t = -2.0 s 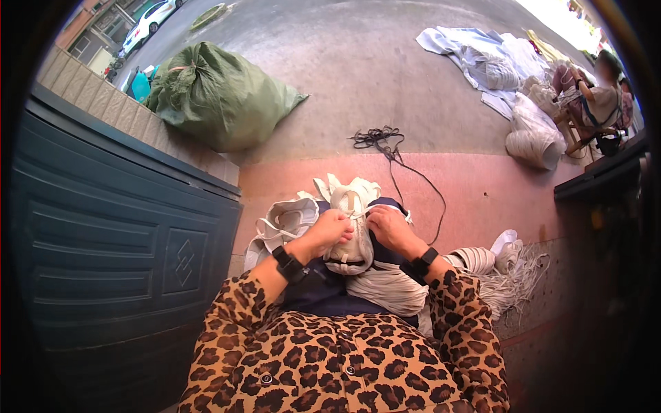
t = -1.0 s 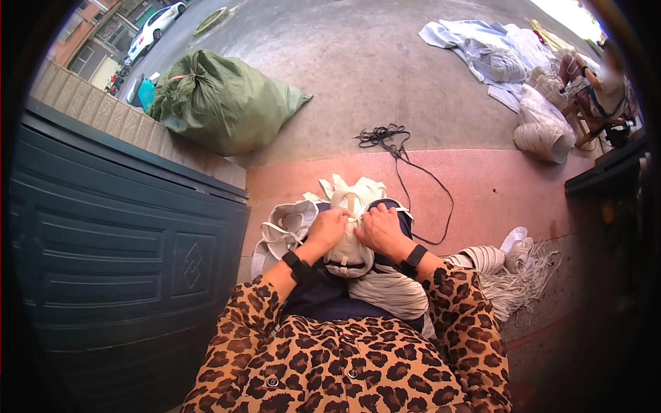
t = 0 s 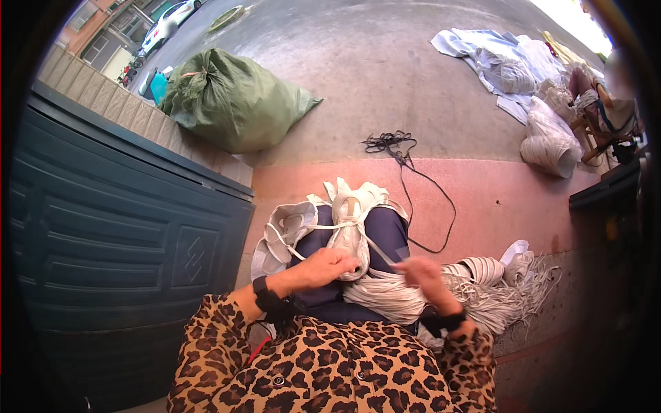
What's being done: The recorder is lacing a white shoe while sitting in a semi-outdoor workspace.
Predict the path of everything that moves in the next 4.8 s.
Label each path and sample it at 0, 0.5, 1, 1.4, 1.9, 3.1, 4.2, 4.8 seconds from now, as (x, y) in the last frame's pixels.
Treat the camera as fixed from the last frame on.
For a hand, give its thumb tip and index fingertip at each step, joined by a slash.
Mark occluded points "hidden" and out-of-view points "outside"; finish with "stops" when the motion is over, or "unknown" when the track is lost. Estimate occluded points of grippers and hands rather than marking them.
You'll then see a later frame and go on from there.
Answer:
left hand: (351, 264)/(345, 269) (342, 225)/(346, 226) (359, 218)/(356, 219) (355, 222)/(359, 220) (357, 226)/(360, 222) (338, 227)/(340, 235) (344, 224)/(338, 223) (341, 230)/(342, 228)
right hand: (409, 270)/(405, 277) (507, 264)/(505, 271) (370, 235)/(377, 243) (353, 247)/(367, 253) (354, 248)/(367, 253) (364, 232)/(366, 227) (356, 220)/(360, 221) (353, 231)/(354, 231)

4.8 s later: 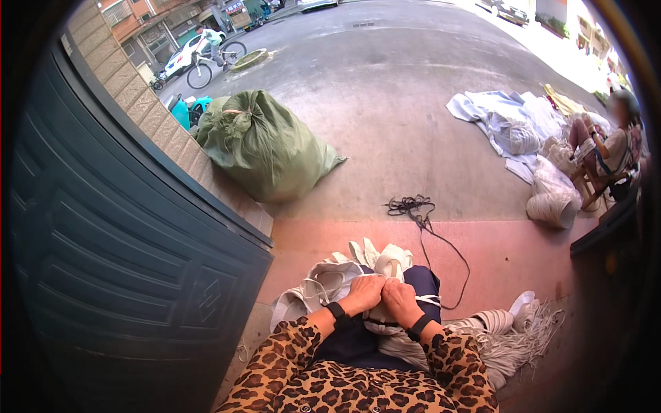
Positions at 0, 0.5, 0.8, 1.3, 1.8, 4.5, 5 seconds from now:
white shoelace: (388, 281) (391, 280) (398, 295) (391, 281) (391, 283) hidden (417, 277)
left hand: (380, 288)/(380, 287) (381, 287)/(382, 285) (389, 299)/(393, 292) (430, 307)/(433, 307) (396, 293)/(391, 303) (404, 267)/(407, 264) (400, 276)/(407, 269)
right hand: (390, 290)/(391, 290) (391, 287)/(393, 287) (402, 307)/(409, 313) (430, 288)/(423, 291) (400, 288)/(393, 283) unknown

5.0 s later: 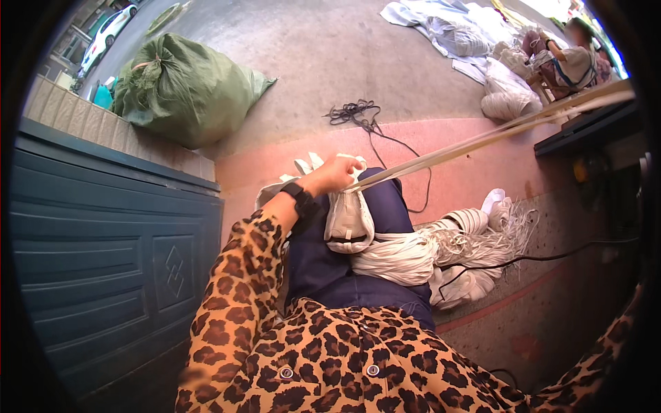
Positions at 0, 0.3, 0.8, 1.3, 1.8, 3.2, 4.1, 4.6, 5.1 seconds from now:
white shoelace: (374, 181) (354, 186) (346, 189) (344, 193) (348, 193) (345, 191) (355, 186) (354, 182) (367, 199)
left hand: (354, 182)/(360, 173) (246, 121)/(247, 138) (182, 148)/(183, 151) (326, 201)/(327, 202) (343, 201)/(341, 193) (335, 198)/(330, 199) (344, 183)/(341, 177) (354, 177)/(348, 175) (342, 176)/(341, 174)

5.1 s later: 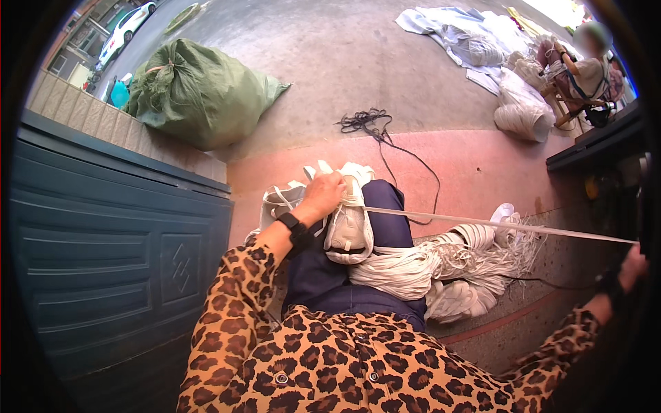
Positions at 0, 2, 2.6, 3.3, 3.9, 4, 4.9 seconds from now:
white shoelace: (372, 210) (356, 208) (349, 210) (347, 209) (350, 208) (349, 209) (357, 199)
left hand: (345, 187)/(345, 184) (177, 121)/(175, 128) (283, 185)/(286, 189) (330, 214)/(330, 214) (335, 214)/(332, 213) (337, 215)/(332, 214) (349, 201)/(345, 199)

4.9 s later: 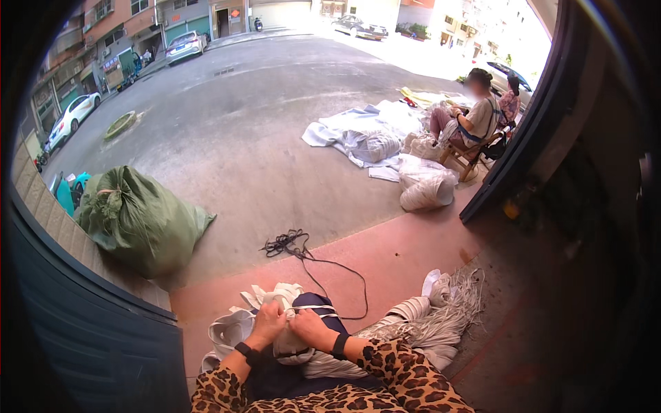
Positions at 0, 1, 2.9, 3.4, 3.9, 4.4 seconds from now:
white shoelace: (290, 312) (301, 316) (290, 320) stops
left hand: (285, 315)/(280, 314) (274, 315)/(276, 306) (159, 248)/(157, 260) (208, 311)/(207, 314) (270, 335)/(272, 336) (270, 330)/(270, 329)
right hand: (296, 328)/(296, 327) (479, 182)/(474, 191) unknown

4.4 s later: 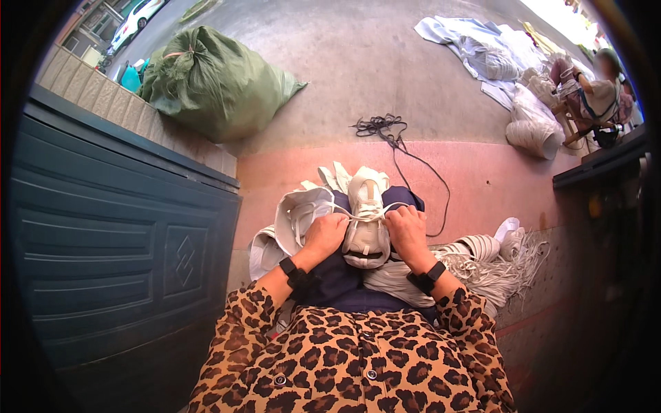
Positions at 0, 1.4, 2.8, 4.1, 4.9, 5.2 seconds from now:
white shoelace: (368, 215) (366, 217) (402, 225) (359, 216) (422, 228) (428, 231)
left hand: (347, 220)/(345, 218) (350, 232)/(350, 223) (380, 201)/(381, 199) (339, 225)/(333, 223) (354, 214)/(352, 213) (373, 224)/(371, 223)

